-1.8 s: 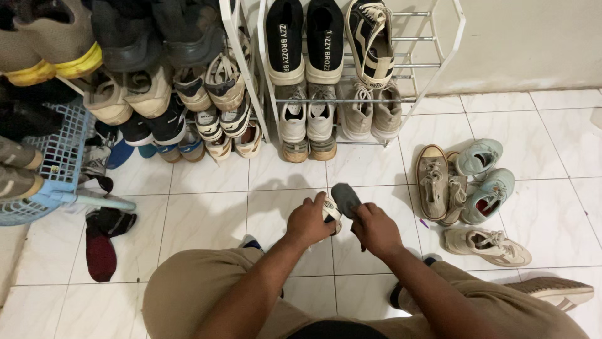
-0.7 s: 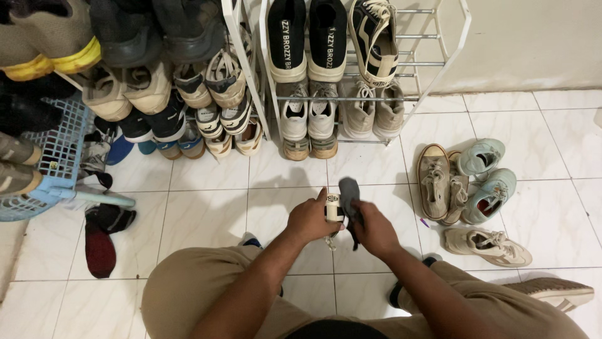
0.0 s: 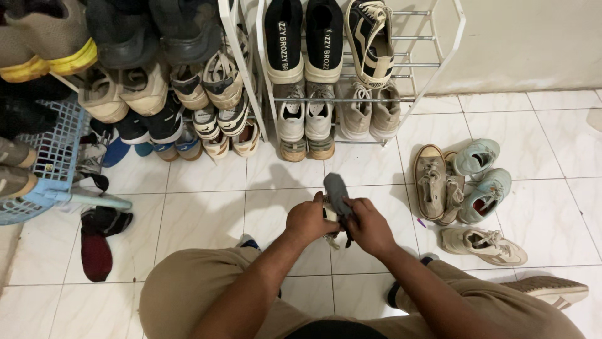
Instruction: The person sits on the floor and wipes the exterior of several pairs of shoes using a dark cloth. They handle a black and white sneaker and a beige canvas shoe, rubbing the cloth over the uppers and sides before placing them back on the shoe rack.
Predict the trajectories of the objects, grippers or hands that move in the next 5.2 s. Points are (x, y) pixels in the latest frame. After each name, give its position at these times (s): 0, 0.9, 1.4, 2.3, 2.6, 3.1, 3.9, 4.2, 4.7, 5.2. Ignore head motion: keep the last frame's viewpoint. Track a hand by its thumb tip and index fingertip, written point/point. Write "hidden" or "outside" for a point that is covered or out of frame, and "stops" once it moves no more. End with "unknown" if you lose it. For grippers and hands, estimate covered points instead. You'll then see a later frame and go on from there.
dark grey cloth: (337, 197) (347, 205) (347, 206) (341, 205) (339, 200) (345, 203) (349, 206) (334, 204) stops
right hand: (350, 220)/(347, 200) (350, 225)/(350, 207) (350, 226)/(350, 207) (343, 229)/(346, 205) (349, 225)/(346, 202) (350, 220)/(352, 213) (354, 225)/(355, 213) (349, 225)/(347, 207) (354, 224)/(349, 195) (355, 224)/(351, 192)

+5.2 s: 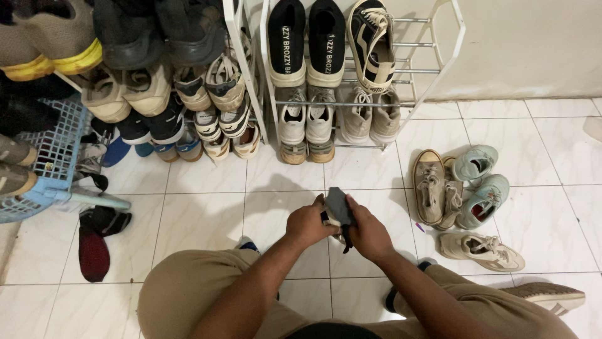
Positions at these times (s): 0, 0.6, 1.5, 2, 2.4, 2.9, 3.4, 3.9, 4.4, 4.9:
black and white sneaker: (328, 218) (332, 215) (336, 227) (332, 219) (331, 210) (327, 211) (329, 213) (347, 202) (354, 193) (355, 190)
dark grey cloth: (339, 208) (347, 212) (335, 213) (342, 213) (344, 211) (346, 212) (341, 208) (360, 189) (401, 170) (409, 167)
left hand: (339, 235)/(321, 195) (339, 235)/(320, 191) (338, 235)/(321, 192) (339, 234)/(323, 192) (344, 230)/(323, 189) (337, 215)/(316, 190) (329, 208)/(310, 195) (337, 198)/(319, 187) (332, 192)/(317, 184) (327, 189)/(315, 183)
right hand: (355, 228)/(351, 195) (357, 228)/(353, 203) (349, 228)/(338, 205) (354, 230)/(350, 200) (356, 230)/(350, 200) (360, 232)/(355, 203) (356, 229)/(350, 200) (375, 211)/(365, 188) (409, 194)/(409, 167) (417, 189)/(415, 167)

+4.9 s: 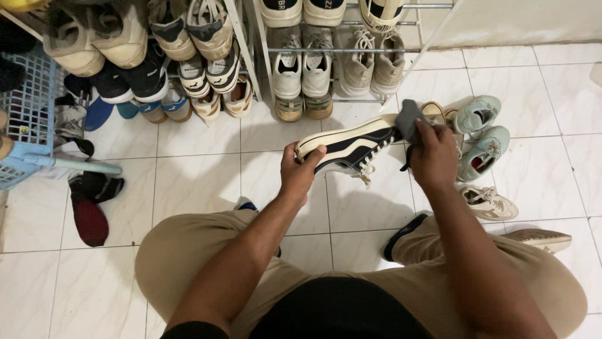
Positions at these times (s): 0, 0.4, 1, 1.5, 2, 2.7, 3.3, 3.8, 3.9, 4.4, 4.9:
black and white sneaker: (352, 148) (352, 146) (351, 148) (351, 151) (351, 147) (345, 150) (349, 148) (357, 145) (359, 144) (377, 165) (356, 183)
dark grey cloth: (408, 121) (347, 148) (348, 147) (384, 130) (403, 125) (371, 135) (381, 126) (419, 132) (421, 130) (447, 117) (404, 131)
left hand: (322, 147)/(309, 143) (320, 149)/(307, 144) (321, 150)/(307, 145) (323, 151)/(310, 146) (320, 149)/(306, 144) (318, 150)/(308, 146) (322, 150)/(310, 146) (320, 151)/(310, 146) (320, 151)/(310, 144) (337, 198)/(336, 163) (346, 213)/(342, 171)
right hand: (416, 144)/(414, 120) (374, 162)/(360, 143) (370, 162)/(360, 147) (398, 150)/(392, 138) (415, 143)/(413, 129) (384, 150)/(379, 148) (388, 148)/(380, 123) (421, 140)/(429, 120) (421, 139)/(424, 122) (424, 131)/(434, 112) (379, 166)/(386, 126)

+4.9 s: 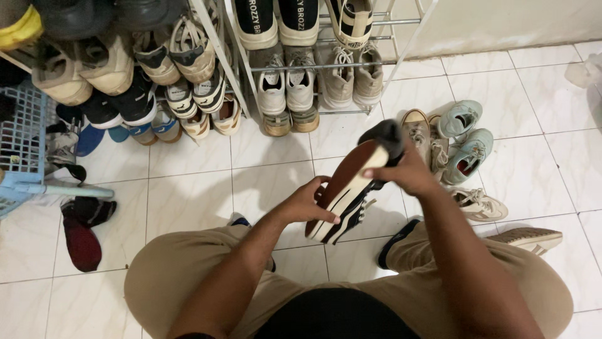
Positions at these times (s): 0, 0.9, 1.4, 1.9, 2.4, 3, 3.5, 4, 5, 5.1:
black and white sneaker: (346, 191) (328, 189) (321, 191) (323, 195) (321, 188) (310, 161) (314, 154) (322, 150) (320, 158) (320, 160)
dark grey cloth: (388, 139) (343, 178) (337, 187) (335, 190) (344, 179) (336, 165) (338, 157) (353, 151) (342, 148) (344, 149)
left hand: (337, 221)/(333, 181) (337, 212)/(317, 165) (328, 214)/(308, 172) (324, 208)/(317, 173) (323, 206)/(311, 166) (319, 167)/(289, 145) (322, 167)/(290, 139) (319, 164)/(287, 137) (331, 179)/(298, 137) (333, 182)/(301, 138)
right hand: (366, 174)/(371, 135) (343, 185)/(339, 167) (338, 191)/(332, 178) (335, 192)/(330, 182) (349, 174)/(347, 161) (347, 178)/(342, 158) (349, 176)/(345, 160) (357, 169)/(357, 152) (344, 173)/(338, 155) (346, 171)/(340, 153)

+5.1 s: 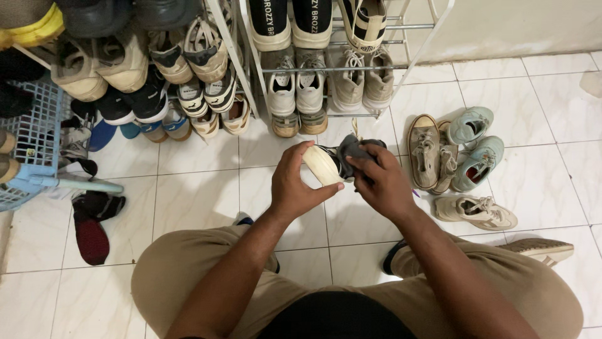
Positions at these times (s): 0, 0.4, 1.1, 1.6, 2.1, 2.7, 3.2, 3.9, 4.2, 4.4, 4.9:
black and white sneaker: (330, 163) (331, 168) (338, 171) (331, 191) (332, 191) (330, 195) (330, 198) (331, 194) stops
dark grey cloth: (354, 153) (349, 158) (361, 156) (343, 172) (342, 185) (343, 192) (347, 180) (347, 187) (345, 195) (344, 191) (347, 199)
left hand: (342, 186)/(311, 141) (341, 191)/(322, 147) (342, 197)/(328, 152) (336, 211)/(326, 171) (327, 208)/(328, 168) (307, 192)/(327, 167) (310, 191)/(321, 168) (311, 190)/(324, 164) stops
right hand: (356, 175)/(350, 156) (354, 179)/(346, 159) (368, 170)/(366, 151) (348, 189)/(342, 169) (349, 197)/(341, 180) (351, 198)/(346, 179) (353, 191)/(354, 170) (355, 196)/(351, 176) (352, 203)/(347, 186) (353, 197)/(348, 180) (357, 207)/(348, 190)

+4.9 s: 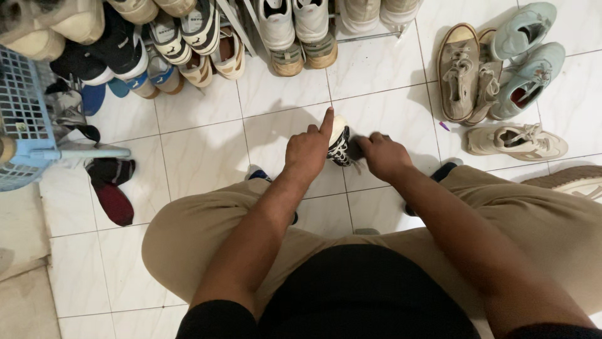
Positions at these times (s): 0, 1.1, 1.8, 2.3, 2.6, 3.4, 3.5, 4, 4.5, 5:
black and white sneaker: (340, 142) (339, 145) (336, 141) (334, 139) (335, 137) (328, 137) (333, 136) stops
dark grey cloth: (357, 147) (352, 122) (352, 144) (352, 143) (348, 143) (340, 133) (347, 146) (350, 145) (344, 135) (349, 130)
left hand: (316, 144)/(327, 108) (315, 144)/(326, 111) (319, 154)/(323, 111) (333, 157)/(310, 116) (337, 158)/(311, 127) (336, 157)/(309, 128) (336, 156)/(309, 127) (335, 160)/(309, 124) stops
right hand: (370, 154)/(359, 136) (362, 135)/(363, 110) (357, 155)/(358, 138) (361, 153)/(360, 137) (356, 155)/(352, 135) (351, 154)/(350, 132) (359, 161)/(354, 141) (360, 152)/(356, 134) (356, 147)/(355, 125) (362, 143)/(361, 123)

